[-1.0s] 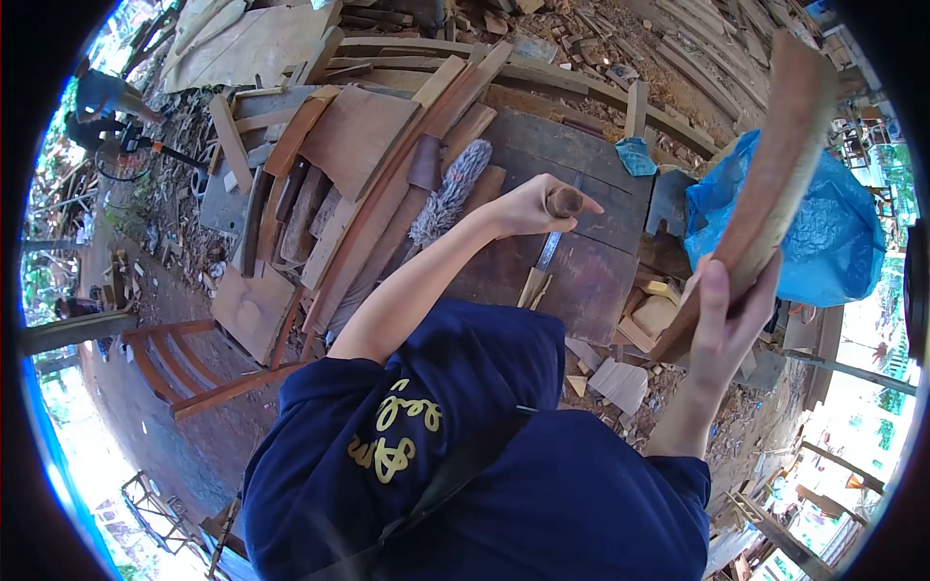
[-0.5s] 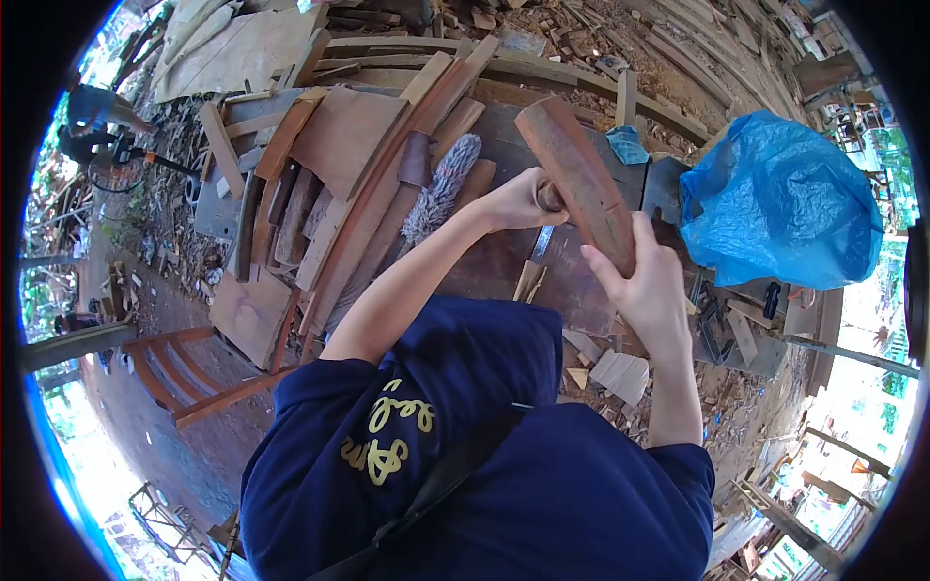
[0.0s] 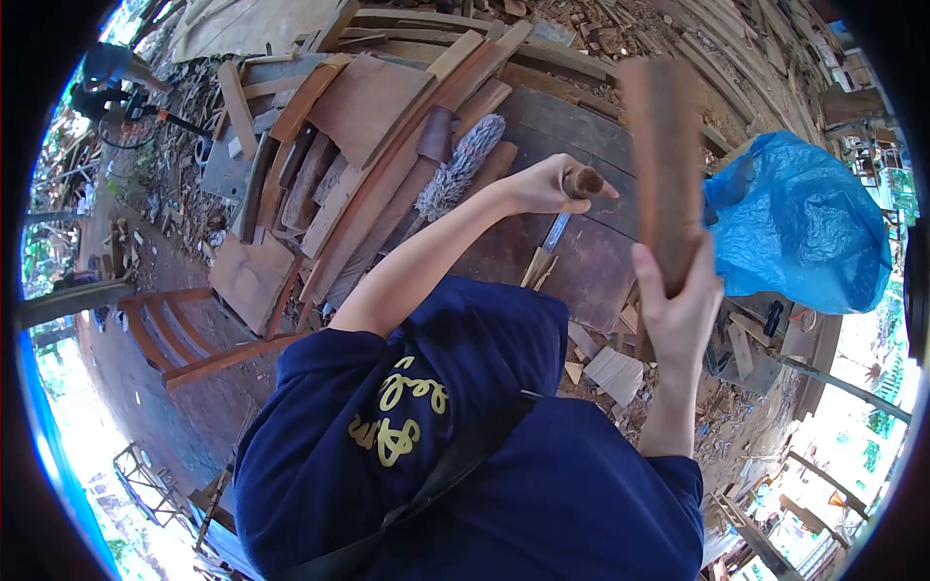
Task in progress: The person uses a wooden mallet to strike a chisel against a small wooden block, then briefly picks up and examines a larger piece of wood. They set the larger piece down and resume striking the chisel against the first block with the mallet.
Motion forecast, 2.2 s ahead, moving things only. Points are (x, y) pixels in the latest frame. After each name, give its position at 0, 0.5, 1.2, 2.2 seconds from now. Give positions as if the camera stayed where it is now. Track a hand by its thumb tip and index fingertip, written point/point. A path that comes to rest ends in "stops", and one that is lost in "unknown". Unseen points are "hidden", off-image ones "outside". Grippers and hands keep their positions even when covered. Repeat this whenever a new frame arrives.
long wooden mallet stick: (668, 203) (680, 210) (657, 201) (595, 242)
wooden-handled chisel: (581, 183) (580, 181) (577, 183) (514, 182)
left hand: (586, 211)/(604, 204) (584, 208)/(609, 199) (578, 212)/(603, 202) (549, 202)/(549, 203)
right hand: (634, 249)/(672, 232) (624, 243)/(665, 227) (631, 236)/(672, 231) (581, 257)/(610, 258)

